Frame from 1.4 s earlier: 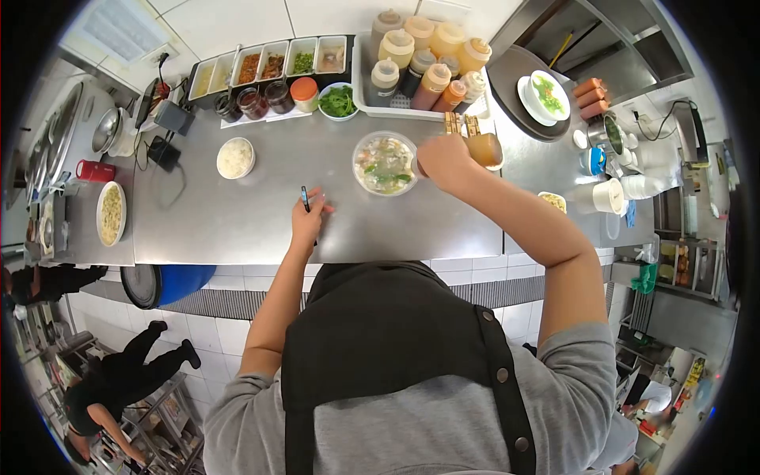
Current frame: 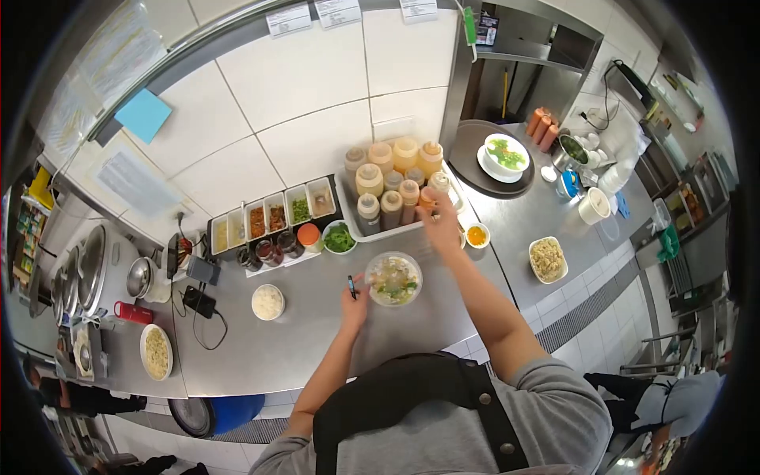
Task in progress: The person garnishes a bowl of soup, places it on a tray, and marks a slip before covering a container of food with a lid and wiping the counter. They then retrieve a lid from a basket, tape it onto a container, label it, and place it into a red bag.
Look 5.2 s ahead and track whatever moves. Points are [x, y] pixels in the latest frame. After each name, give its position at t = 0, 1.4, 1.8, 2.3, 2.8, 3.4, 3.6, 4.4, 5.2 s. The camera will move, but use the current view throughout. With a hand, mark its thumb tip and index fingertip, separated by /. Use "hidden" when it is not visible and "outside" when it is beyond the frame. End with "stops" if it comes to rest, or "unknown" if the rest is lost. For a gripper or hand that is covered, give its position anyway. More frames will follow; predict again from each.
round clear container of soup: [393, 280] [393, 280] [393, 280] [393, 280] [393, 280] [393, 280] [420, 281] [509, 278] [564, 219]
black marker pen: [353, 289] [282, 309] [269, 307] [282, 344] [366, 333] [473, 349] [507, 357] [566, 364] [620, 261]
square white dish of fried rice: [547, 259] [537, 245] [391, 261] [346, 292] [339, 283] stops
left hand: [368, 287]/[363, 275] [294, 300]/[287, 295] [278, 295]/[272, 289] [292, 333]/[285, 327] [377, 332]/[376, 331] [396, 320]/[390, 309] [390, 293]/[389, 284] [483, 285]/[483, 280] [544, 220]/[538, 217]
right hand: [419, 210]/[428, 191] [548, 265]/[544, 260] [429, 272]/[415, 264] [364, 301]/[362, 291] [360, 336]/[359, 309] [466, 338]/[456, 336] [501, 349]/[492, 346] [567, 358]/[561, 355] [613, 256]/[616, 261]

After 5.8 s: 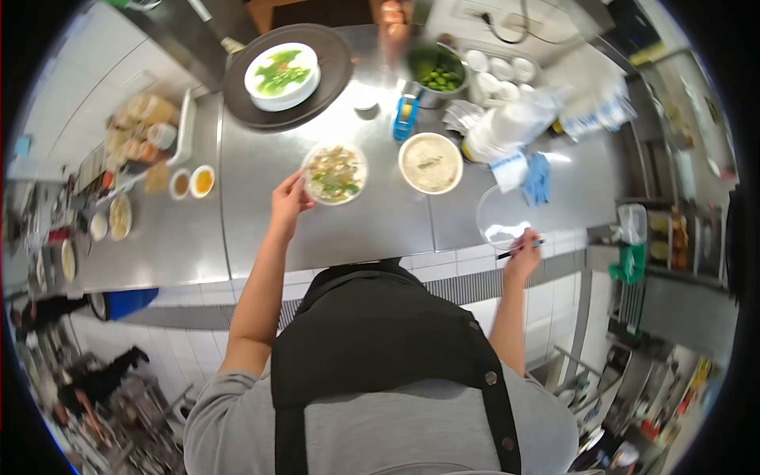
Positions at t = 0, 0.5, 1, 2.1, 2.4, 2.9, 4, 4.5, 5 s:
black marker pen: [520, 249] [363, 179] [384, 175] [375, 190] [382, 177] [446, 168] [401, 246] [437, 229] [405, 204]
clear round plastic lid: [505, 216] [341, 162] [334, 168] [335, 162] [337, 166] [337, 177] stops
strip of clear tape: hidden hidden hidden hidden hidden hidden [388, 193] [406, 218] [337, 210]
left hand: [302, 181]/[302, 170] [281, 183]/[279, 174] [302, 174]/[301, 165] [365, 184]/[356, 143] [365, 190]/[358, 144] [380, 170]/[374, 138] [408, 126]/[400, 126] [395, 127]/[390, 115] [293, 152]/[279, 147]
right hand: [529, 230]/[526, 229] [333, 192]/[323, 170] [323, 209]/[334, 137] [365, 194]/[372, 175] [378, 187]/[381, 162] [429, 186]/[445, 146] [380, 258]/[382, 254] [410, 245]/[414, 241] [383, 203]/[394, 212]

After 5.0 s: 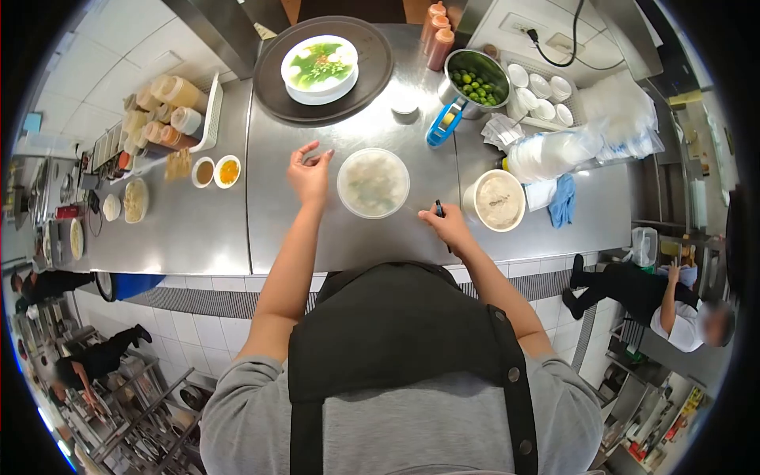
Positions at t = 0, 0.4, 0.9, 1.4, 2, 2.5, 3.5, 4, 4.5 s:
round clear container of soup: [373, 183] [373, 184] [387, 192] [395, 200] stops
black marker pen: [442, 216] [418, 196] [434, 211] [442, 197] [430, 168] [413, 186] stops
clear round plastic lid: [373, 182] [373, 183] [387, 190] [395, 197] stops
black marker cap: hidden hidden hidden [421, 228] [382, 249] [383, 251] [388, 247] stops
left hand: [332, 152]/[317, 145] [338, 164]/[332, 155] [365, 200]/[367, 197] [434, 218]/[434, 210] [402, 240]/[390, 237] [393, 245]/[388, 220] [396, 238]/[389, 220] stops
right hand: [420, 213]/[430, 223] [406, 198]/[414, 206] [424, 197]/[411, 181] [468, 155]/[442, 199] [438, 139]/[401, 149] [386, 178]/[403, 193] [392, 186]/[409, 192] stops

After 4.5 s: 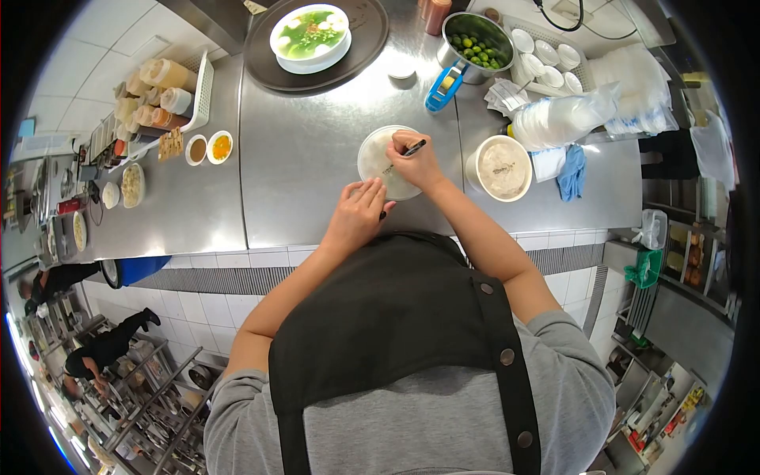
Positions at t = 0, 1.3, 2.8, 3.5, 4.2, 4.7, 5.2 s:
round clear container of soup: [393, 163] [392, 164] [394, 165] [398, 163] [398, 163] [418, 162] [426, 161]
black marker pen: [410, 151] [414, 148] [433, 146] [442, 140] [403, 200] [465, 122] [471, 122]
clear round plastic lid: [393, 160] [392, 162] [394, 162] [398, 161] [398, 161] [422, 160] [431, 160]
black marker cap: [382, 215] [381, 216] [381, 214] [357, 169] hidden hidden hidden
left hand: [390, 204]/[383, 188] [387, 203]/[382, 189] [386, 202]/[383, 190] [378, 158]/[365, 180] [402, 208]/[402, 196] [425, 188]/[417, 134] [436, 184]/[428, 136]
right hand: [390, 147]/[407, 152] [396, 143]/[410, 148] [412, 133]/[427, 144] [407, 115]/[426, 136] [368, 184]/[394, 202] [456, 124]/[459, 124] [492, 178]/[485, 149]

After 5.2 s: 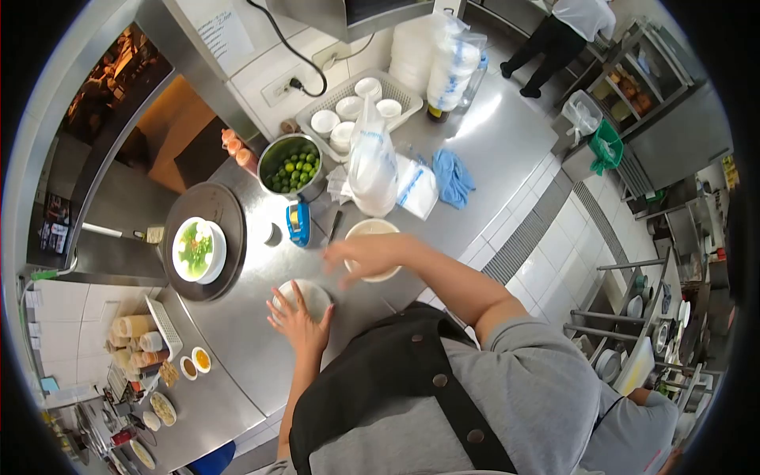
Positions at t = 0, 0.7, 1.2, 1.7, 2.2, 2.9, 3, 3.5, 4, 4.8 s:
round clear container of soup: [303, 305] [298, 304] [292, 312] [276, 335] stops
clear round plastic lid: [303, 304] [298, 303] [293, 310] [271, 339] stops
translucent plastic bag: hidden hidden outside [229, 172] [255, 341] [239, 331] [246, 331] [266, 341] [254, 343] [239, 312]
left hand: [332, 307]/[298, 281] [332, 307]/[299, 282] [329, 308]/[294, 286] [267, 307]/[239, 260] [246, 347]/[208, 319] [251, 346]/[251, 339] [241, 347]/[246, 338] [238, 354]/[238, 354] [203, 366]/[215, 345] [231, 353]/[206, 330]
right hand: [347, 283]/[329, 266] [437, 17]/[456, 13] outside [314, 330]/[309, 318] [247, 329]/[229, 294] [266, 365]/[254, 347] [268, 351]/[259, 331] [291, 326]/[282, 322] [284, 309]/[272, 294] [275, 309]/[262, 284]

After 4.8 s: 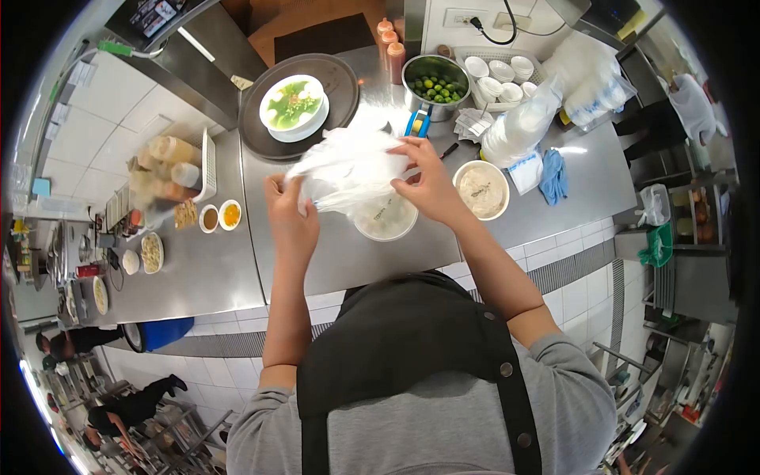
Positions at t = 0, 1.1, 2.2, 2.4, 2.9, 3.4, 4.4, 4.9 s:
round clear container of soup: [385, 213] [362, 240] [387, 204] [396, 206] stops
clear round plastic lid: [385, 211] [361, 240] [387, 201] [396, 204] stops
translucent plastic bag: [350, 166] [347, 188] [383, 207] [391, 209] stops
left hand: [304, 207]/[296, 166] [318, 221]/[342, 184] [352, 214]/[344, 222] [365, 141]/[359, 142] [380, 124]/[379, 125] [357, 161]/[355, 160] [379, 124]/[378, 126] [435, 212]/[430, 181]
right hand: [396, 181]/[396, 151] [386, 217]/[385, 185] [416, 205]/[419, 190] [421, 214]/[431, 198] [429, 232]/[449, 210] [426, 234]/[447, 208] [424, 239]/[447, 209] [429, 227]/[430, 210]

